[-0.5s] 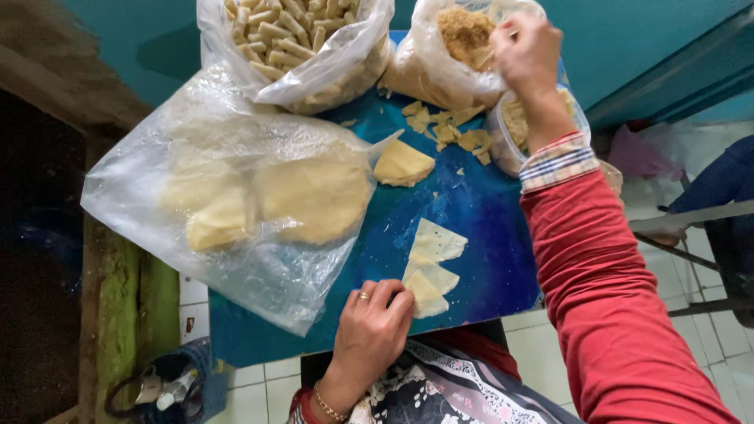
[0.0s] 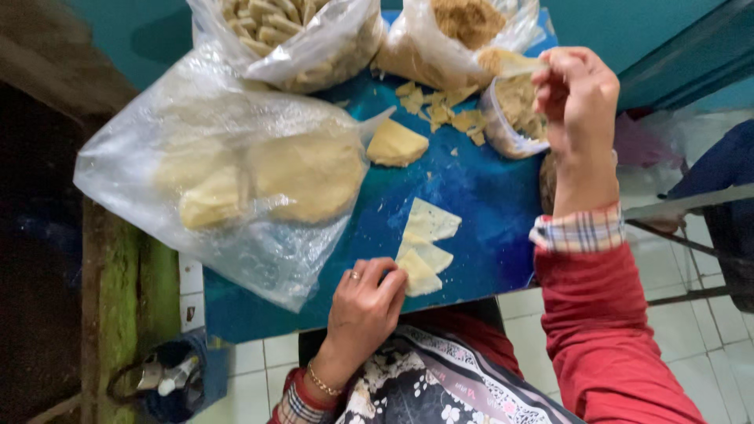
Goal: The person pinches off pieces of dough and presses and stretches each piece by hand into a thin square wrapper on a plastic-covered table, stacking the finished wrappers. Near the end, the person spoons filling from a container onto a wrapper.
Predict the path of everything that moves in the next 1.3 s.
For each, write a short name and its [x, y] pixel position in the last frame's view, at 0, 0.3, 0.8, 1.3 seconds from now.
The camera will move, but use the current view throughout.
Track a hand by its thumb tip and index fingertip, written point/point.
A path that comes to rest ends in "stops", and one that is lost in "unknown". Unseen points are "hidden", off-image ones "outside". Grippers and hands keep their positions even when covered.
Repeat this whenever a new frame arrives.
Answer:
small pale plastic spoon: [510, 62] [458, 233] [438, 270] [536, 112]
left hand: [403, 284]/[402, 278] [400, 289]/[401, 273] [410, 299]/[416, 280] [407, 298]/[406, 278]
right hand: [562, 57]/[552, 60] [496, 216]/[488, 218] [469, 265]/[462, 262] [600, 109]/[583, 116]

